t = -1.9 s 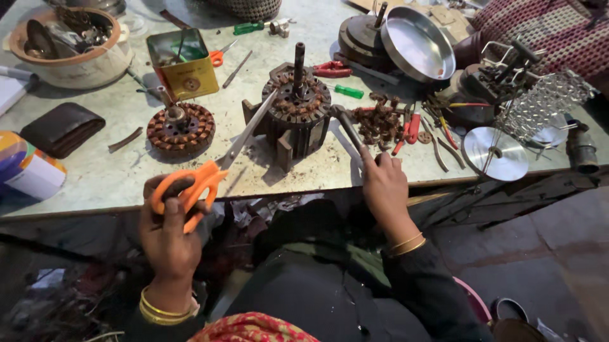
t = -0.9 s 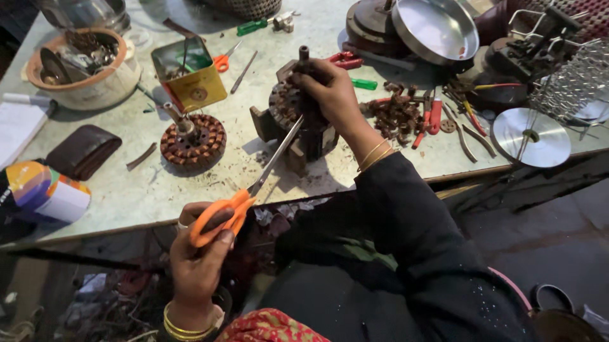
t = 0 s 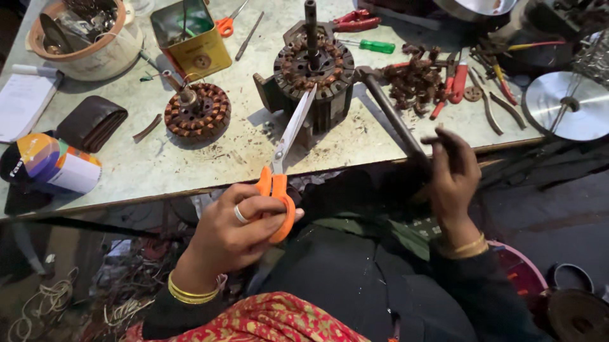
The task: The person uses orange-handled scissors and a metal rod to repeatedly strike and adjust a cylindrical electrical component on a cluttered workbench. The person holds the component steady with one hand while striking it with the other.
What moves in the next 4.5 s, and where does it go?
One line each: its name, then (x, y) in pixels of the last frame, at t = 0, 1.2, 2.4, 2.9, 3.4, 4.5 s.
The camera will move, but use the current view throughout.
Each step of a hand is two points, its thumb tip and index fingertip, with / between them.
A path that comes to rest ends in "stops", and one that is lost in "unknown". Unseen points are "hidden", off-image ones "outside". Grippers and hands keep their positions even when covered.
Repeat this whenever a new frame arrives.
large orange-handled scissors: (279, 166) (294, 155) (297, 159) (298, 154) (298, 154) (271, 151)
left hand: (280, 228)/(284, 216) (296, 220)/(312, 204) (304, 229)/(314, 213) (219, 149)/(183, 123) (242, 199)/(222, 162) (228, 180)/(237, 170)
right hand: (438, 146)/(441, 132) (458, 213)/(460, 202) (419, 225)/(415, 217) (422, 234)/(418, 225) (412, 244)/(411, 236) (379, 232)/(373, 225)

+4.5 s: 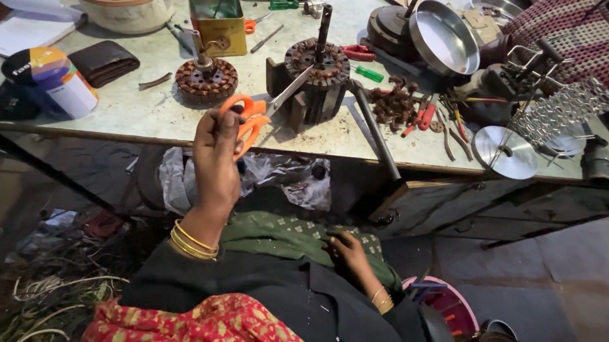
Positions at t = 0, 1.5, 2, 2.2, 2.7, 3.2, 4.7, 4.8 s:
left hand: (229, 112)/(236, 111) (239, 118)/(240, 124) (216, 91)/(241, 97) (225, 112)/(244, 96) (214, 102)/(243, 112) (222, 95)/(242, 111) (216, 107)/(237, 111) (206, 118)/(229, 113)
right hand: (331, 239)/(327, 233) (327, 233)/(322, 228) (322, 236)/(317, 232) (324, 234)/(317, 228) (320, 231)/(314, 226) (321, 231)/(314, 225) (326, 231)/(321, 226) (326, 230)/(322, 225)

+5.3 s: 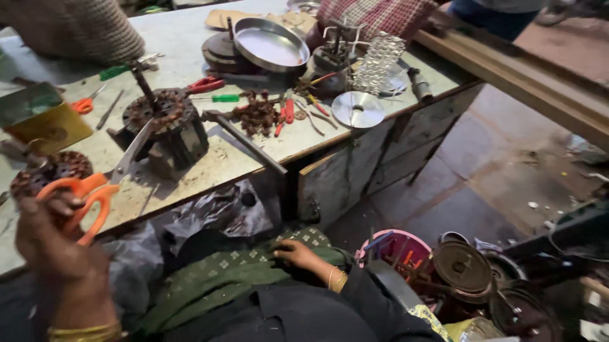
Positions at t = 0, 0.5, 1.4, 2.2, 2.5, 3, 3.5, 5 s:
large orange-handled scissors: (112, 181) (110, 182) (95, 190) (126, 190) (120, 191) (124, 191) (123, 191) (131, 180)
metal-handled hammer: (245, 141) (245, 141) (237, 145) (255, 144) (255, 144) (246, 138) (244, 138) (306, 94)
left hand: (28, 210)/(58, 208) (32, 217)/(61, 232) (42, 216)/(72, 232) (80, 215)/(106, 208) (72, 219)/(101, 215) (41, 245)/(81, 241) (58, 236)/(93, 237) (67, 230)/(98, 218)
right hand: (271, 253)/(268, 249) (416, 184)/(412, 141) (259, 171)/(258, 153) (377, 78)/(373, 60) (388, 100)/(380, 86) (269, 166)/(271, 147) (268, 162)/(270, 147) (315, 105)/(320, 90)

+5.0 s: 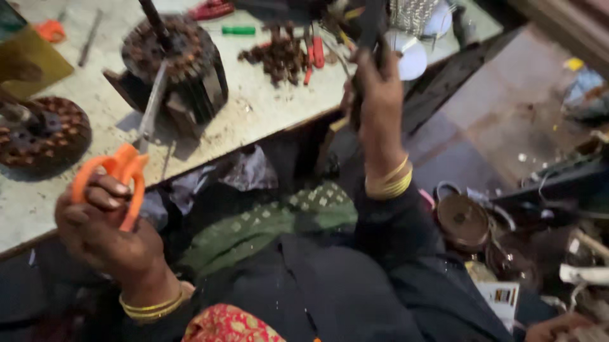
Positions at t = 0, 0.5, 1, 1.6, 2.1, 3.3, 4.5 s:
large orange-handled scissors: (139, 148) (139, 156) (136, 166) (128, 165) (129, 166) (132, 168) (135, 163)
metal-handled hammer: (369, 43) (288, 81) (248, 58) (204, 99) (213, 106) (287, 25) (233, 91)
left hand: (69, 216)/(102, 195) (77, 215)/(110, 218) (76, 216)/(109, 219) (74, 214)/(107, 224) (77, 215)/(106, 226) (86, 212)/(107, 201) (45, 214)/(80, 211)
right hand: (361, 56)/(363, 35) (305, 126)/(310, 85) (274, 128)/(271, 80) (246, 141)/(233, 92) (252, 146)/(237, 99) (306, 108)/(319, 44) (257, 136)/(249, 93)

